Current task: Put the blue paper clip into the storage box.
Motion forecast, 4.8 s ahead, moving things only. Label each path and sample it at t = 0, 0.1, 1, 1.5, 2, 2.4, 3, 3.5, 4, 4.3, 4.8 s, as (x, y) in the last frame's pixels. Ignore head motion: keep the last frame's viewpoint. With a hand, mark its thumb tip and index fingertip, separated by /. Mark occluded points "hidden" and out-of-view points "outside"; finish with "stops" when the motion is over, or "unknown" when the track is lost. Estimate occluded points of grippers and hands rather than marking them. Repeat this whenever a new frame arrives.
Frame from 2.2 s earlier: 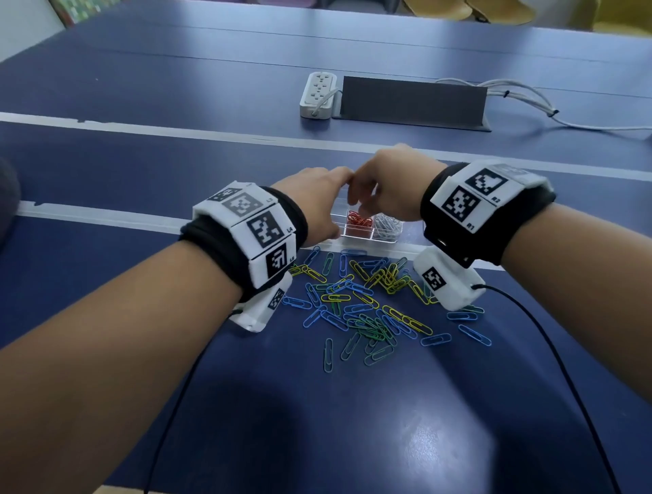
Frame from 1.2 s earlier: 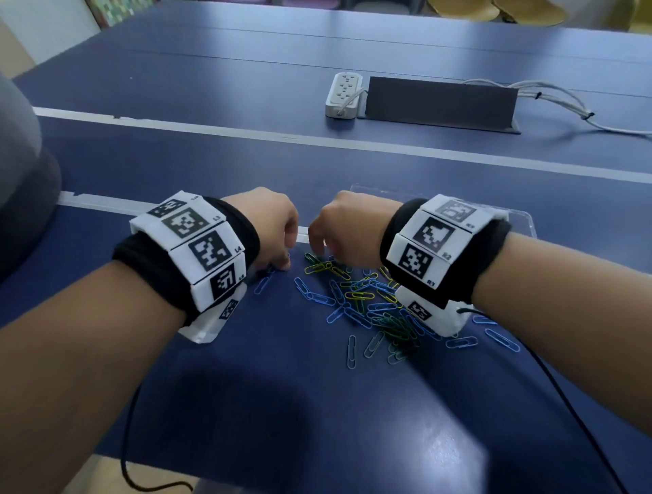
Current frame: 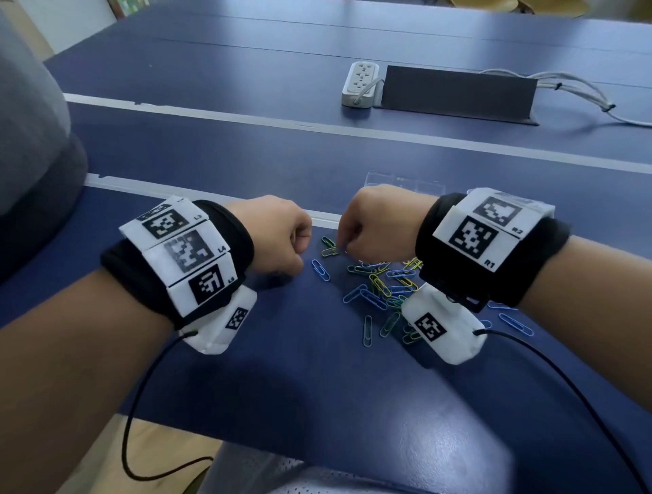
left hand: (296, 259)/(297, 254) (304, 248)/(307, 254) (323, 276)/(330, 273) (328, 242)/(337, 245) (373, 184)/(376, 182) (379, 177)/(393, 175) (384, 219)/(380, 219) (390, 250)/(406, 234) (390, 238)/(385, 242) (385, 224)/(400, 228) (390, 253)/(381, 247)
right hand: (348, 240)/(337, 250) (348, 237)/(329, 246) (345, 295)/(339, 289) (365, 228)/(359, 228) (382, 183)/(382, 173) (392, 180)/(378, 168) (403, 197)/(386, 203) (428, 246)/(404, 254) (427, 237)/(414, 243) (413, 244)/(398, 255) (408, 243)/(396, 251)

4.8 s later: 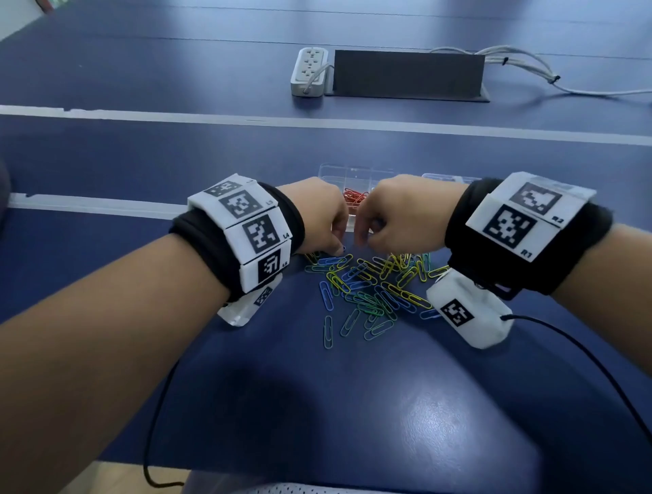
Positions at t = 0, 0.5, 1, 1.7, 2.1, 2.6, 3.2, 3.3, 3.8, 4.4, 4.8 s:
left hand: (349, 247)/(339, 242) (325, 231)/(327, 225) (344, 253)/(336, 245) (333, 202)/(338, 208) (333, 165)/(347, 161) (331, 171)/(340, 131) (352, 211)/(347, 209) (356, 225)/(355, 222) (330, 302)/(344, 284) (347, 283)/(344, 283) (352, 257)/(361, 276)
right hand: (362, 236)/(353, 246) (350, 263)/(341, 266) (357, 263)/(348, 271) (364, 209)/(348, 219) (351, 163)/(348, 164) (332, 162)/(332, 159) (395, 197)/(398, 205) (411, 219)/(410, 224) (422, 235)/(427, 238) (426, 305)/(428, 300) (434, 311)/(406, 308)

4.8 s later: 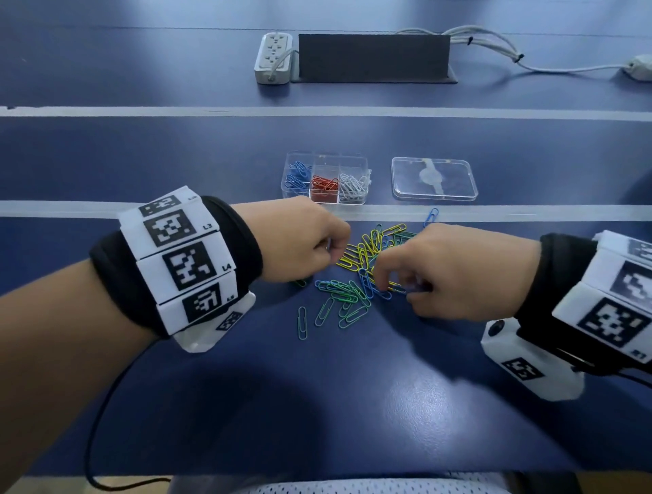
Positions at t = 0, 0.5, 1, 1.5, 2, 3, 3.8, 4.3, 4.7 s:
bunch of blue paper clips: hidden hidden hidden hidden (441, 259) (458, 277) (361, 180) (306, 164) (306, 159)
left hand: (322, 246)/(332, 264) (335, 290)/(336, 271) (340, 285)/(343, 277) (332, 292)/(324, 281) (370, 268)/(390, 269) (397, 283)/(405, 290) (318, 184)/(331, 188) (296, 160)/(304, 159) (302, 169)/(304, 154)
right hand: (406, 293)/(379, 293) (395, 283)/(346, 287) (366, 282)/(386, 284) (378, 279)/(387, 284) (432, 251)/(422, 259) (450, 289)/(417, 283) (374, 180)/(344, 180) (293, 150)/(290, 149) (280, 122)/(289, 136)

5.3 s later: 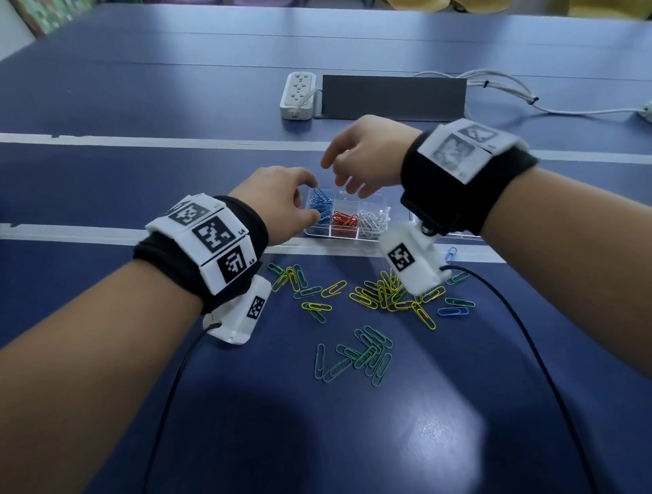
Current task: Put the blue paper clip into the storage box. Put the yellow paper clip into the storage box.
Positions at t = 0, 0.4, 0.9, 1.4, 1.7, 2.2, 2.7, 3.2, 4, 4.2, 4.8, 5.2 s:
left hand: (324, 207)/(320, 180) (400, 249)/(399, 247) (401, 282)/(402, 274) (388, 260)/(392, 258) (370, 230)/(392, 240) (318, 191)/(325, 187) (318, 209)/(321, 199) (291, 250)/(291, 245) (280, 271)/(277, 275) (275, 267)/(273, 272) (302, 254)/(300, 251) (339, 231)/(324, 241)
right hand: (340, 161)/(319, 170) (419, 239)/(408, 245) (463, 253)/(439, 260) (444, 322)/(437, 315) (452, 302)/(451, 315) (362, 196)/(350, 197) (317, 183)/(309, 184) (332, 222)/(325, 227) (293, 262)/(315, 263) (287, 274)/(293, 269) (295, 254)/(308, 261) (337, 225)/(349, 243)

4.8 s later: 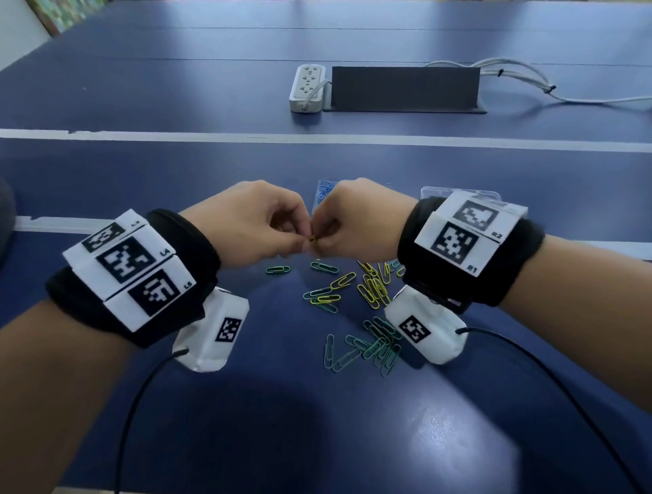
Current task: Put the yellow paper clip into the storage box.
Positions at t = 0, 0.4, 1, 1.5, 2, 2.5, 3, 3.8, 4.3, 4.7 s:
left hand: (312, 246)/(309, 242) (348, 222)/(334, 233) (364, 266)/(370, 253) (358, 275)/(351, 276) (332, 254)/(347, 264) (343, 302)/(338, 287) (318, 269)/(326, 274) (339, 257)/(338, 259) (353, 169)/(367, 170) (353, 172)/(368, 138)
right hand: (305, 245)/(317, 253) (346, 216)/(358, 234) (402, 242)/(382, 249) (376, 270)/(373, 255) (380, 255)/(387, 264) (359, 274)/(388, 281) (375, 254)/(367, 263) (351, 260)/(357, 267) (367, 158)/(370, 178) (359, 170)/(358, 175)

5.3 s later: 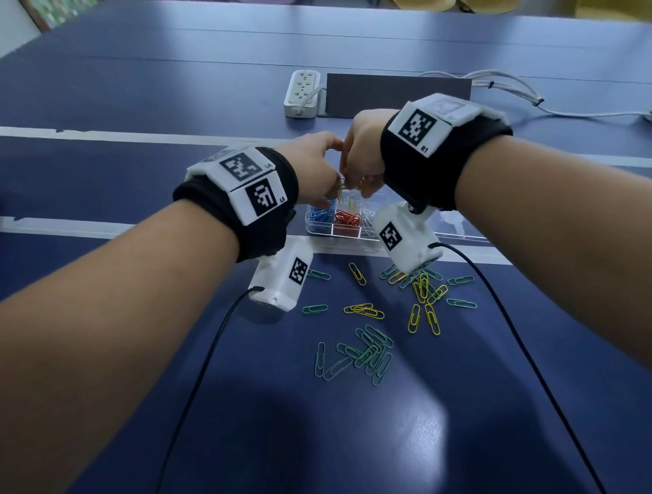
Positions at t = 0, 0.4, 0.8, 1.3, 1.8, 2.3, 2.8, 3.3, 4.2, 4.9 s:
bunch of yellow paper clips: (364, 311) (364, 311) (364, 311) (364, 311) (364, 311) (364, 311) (371, 310) (380, 265) hidden hidden
left hand: (338, 184)/(349, 152) (340, 189)/(348, 156) (336, 184)/(343, 156) (356, 262)/(367, 257) (359, 266)/(361, 274) (371, 257)/(383, 274) (372, 317)/(368, 296) (383, 283)/(376, 276) (392, 298)/(384, 280) (393, 284)/(400, 279)
right hand: (342, 190)/(345, 188) (348, 177)/(348, 172) (361, 170)/(353, 172) (390, 265)/(381, 266) (385, 264)/(367, 273) (416, 295)/(412, 274) (401, 271)/(395, 270) (433, 250)/(437, 271) (426, 267)/(443, 271) (410, 324)/(397, 312)

